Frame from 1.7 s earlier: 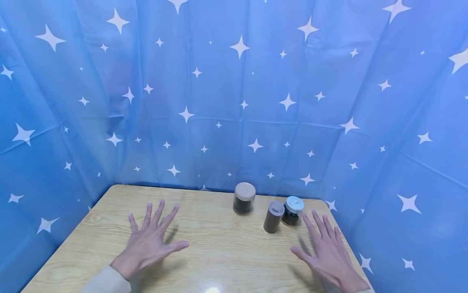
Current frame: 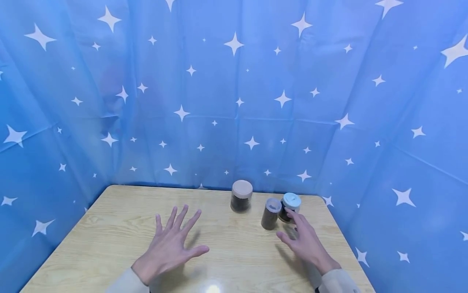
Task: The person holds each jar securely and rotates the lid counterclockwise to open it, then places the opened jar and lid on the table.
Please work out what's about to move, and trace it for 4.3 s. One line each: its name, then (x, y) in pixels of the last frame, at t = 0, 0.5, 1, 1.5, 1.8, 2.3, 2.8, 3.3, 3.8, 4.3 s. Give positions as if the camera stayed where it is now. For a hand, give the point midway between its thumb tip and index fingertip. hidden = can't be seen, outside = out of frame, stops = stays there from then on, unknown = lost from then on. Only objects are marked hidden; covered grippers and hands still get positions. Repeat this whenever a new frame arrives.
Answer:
left hand: (209, 229) (213, 229) (216, 229) (220, 231) (223, 232) (228, 232) (231, 231) (237, 229) (239, 228) (242, 228)
right hand: (288, 220) (283, 217) (279, 215) (277, 214) (277, 213) (276, 212) (276, 211) (276, 212) (273, 212) (270, 213)

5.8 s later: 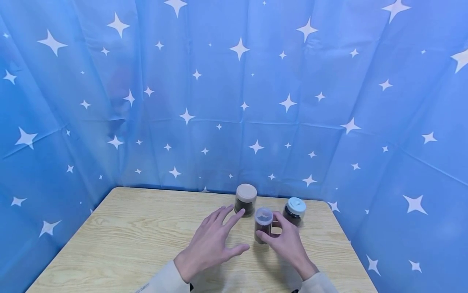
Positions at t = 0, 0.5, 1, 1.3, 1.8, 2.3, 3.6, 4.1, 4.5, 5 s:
slim clear jar with dark contents: (263, 229) (260, 230) (258, 233) (257, 235) (254, 236) (253, 238) (249, 241) stops
translucent plastic lid: (264, 216) (261, 217) (259, 220) (257, 222) (254, 224) (253, 226) (249, 231) stops
left hand: (252, 228) (254, 226) (258, 224) (261, 224) (263, 224) (266, 226) (264, 231) stops
right hand: (266, 223) (263, 225) (261, 228) (259, 229) (257, 232) (256, 233) (251, 236) stops

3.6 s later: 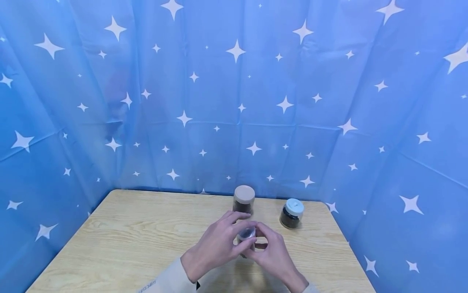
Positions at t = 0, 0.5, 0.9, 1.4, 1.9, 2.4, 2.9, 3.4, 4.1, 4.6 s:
slim clear jar with dark contents: (246, 243) (245, 245) (245, 244) (245, 244) (244, 243) (245, 242) (244, 242) (244, 242) (245, 246) (248, 253)
translucent plastic lid: (246, 232) (245, 233) (246, 232) (247, 231) (246, 230) (247, 229) (246, 229) (245, 230) (246, 233) (249, 241)
left hand: (262, 232) (260, 235) (261, 234) (264, 234) (263, 232) (263, 232) (262, 231) (261, 229) (258, 236) (257, 248)
right hand: (249, 238) (247, 239) (248, 239) (249, 237) (248, 236) (246, 235) (246, 237) (244, 238) (245, 239) (249, 247)

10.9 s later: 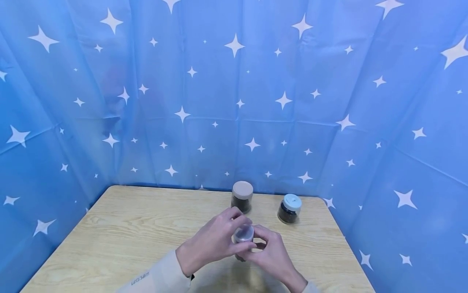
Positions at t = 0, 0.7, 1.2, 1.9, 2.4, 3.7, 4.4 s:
translucent plastic lid: (244, 233) (243, 239) (243, 239) (243, 238) (243, 235) (244, 235) (243, 243)
left hand: (258, 236) (258, 247) (254, 247) (254, 244) (256, 239) (257, 240) (254, 248)

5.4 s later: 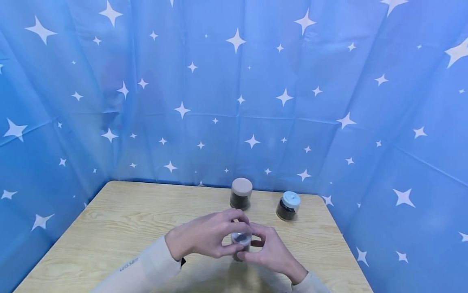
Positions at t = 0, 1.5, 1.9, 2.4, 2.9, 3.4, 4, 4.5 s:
slim clear jar with dark contents: (241, 247) (239, 243) (241, 241) (245, 238) (248, 237) stops
translucent plastic lid: (241, 236) (237, 225) (226, 216) (208, 211) (188, 215) (180, 217) (175, 218) (174, 215)
left hand: (252, 243) (250, 225) (239, 216) (220, 210) (199, 214) (191, 217) (185, 218) (182, 214)
right hand: (242, 243) (239, 239) (241, 237) (244, 235) (247, 235) stops

